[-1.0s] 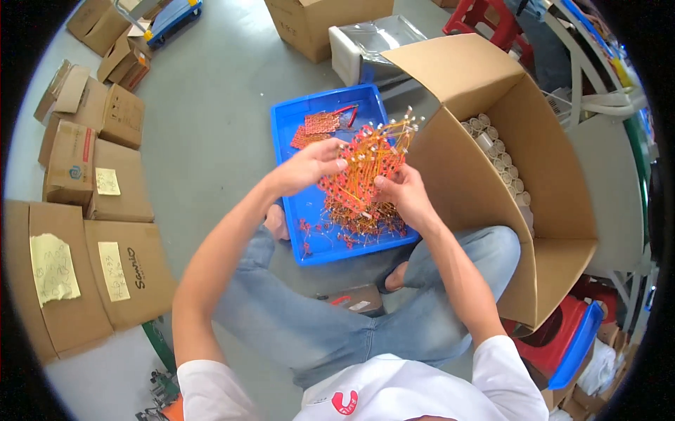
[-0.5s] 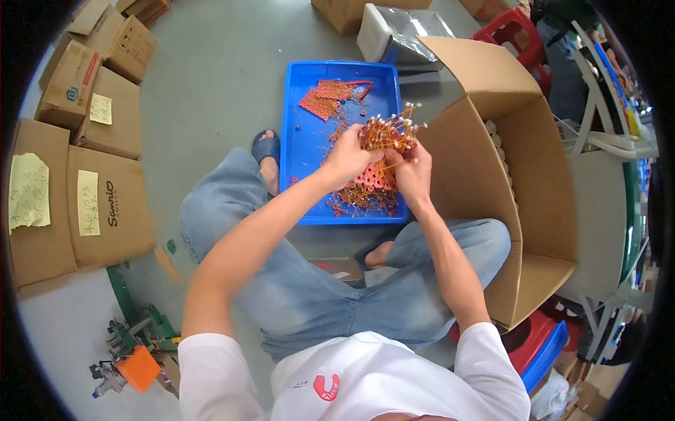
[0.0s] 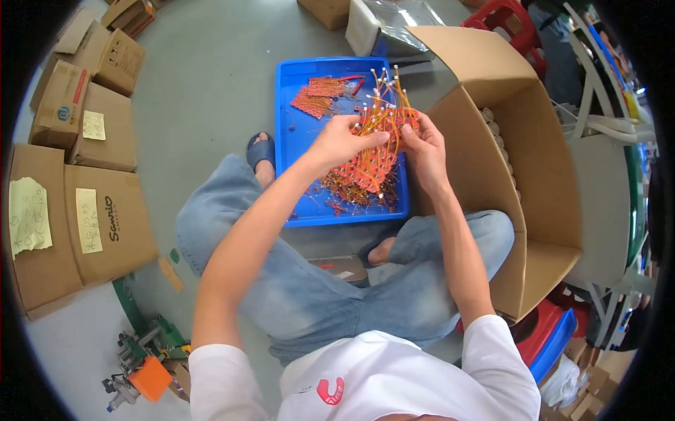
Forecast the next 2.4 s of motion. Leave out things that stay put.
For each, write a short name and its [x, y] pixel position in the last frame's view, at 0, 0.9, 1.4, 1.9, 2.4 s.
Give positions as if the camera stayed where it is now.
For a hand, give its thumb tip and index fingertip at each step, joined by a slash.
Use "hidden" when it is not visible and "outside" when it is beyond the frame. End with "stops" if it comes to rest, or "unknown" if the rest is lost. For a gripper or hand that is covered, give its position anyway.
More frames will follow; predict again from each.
bunch of red-orange circuit board panels with orange wires and white connectors: [377, 145] [371, 147] [350, 149] [347, 146] [363, 153]
left hand: [385, 135]/[377, 124] [372, 135]/[362, 126] [352, 139]/[344, 131] [350, 137]/[344, 131] [366, 138]/[362, 135]
right hand: [406, 123]/[397, 114] [403, 128]/[400, 126] [388, 132]/[385, 128] [379, 126]/[379, 113] [384, 132]/[382, 128]

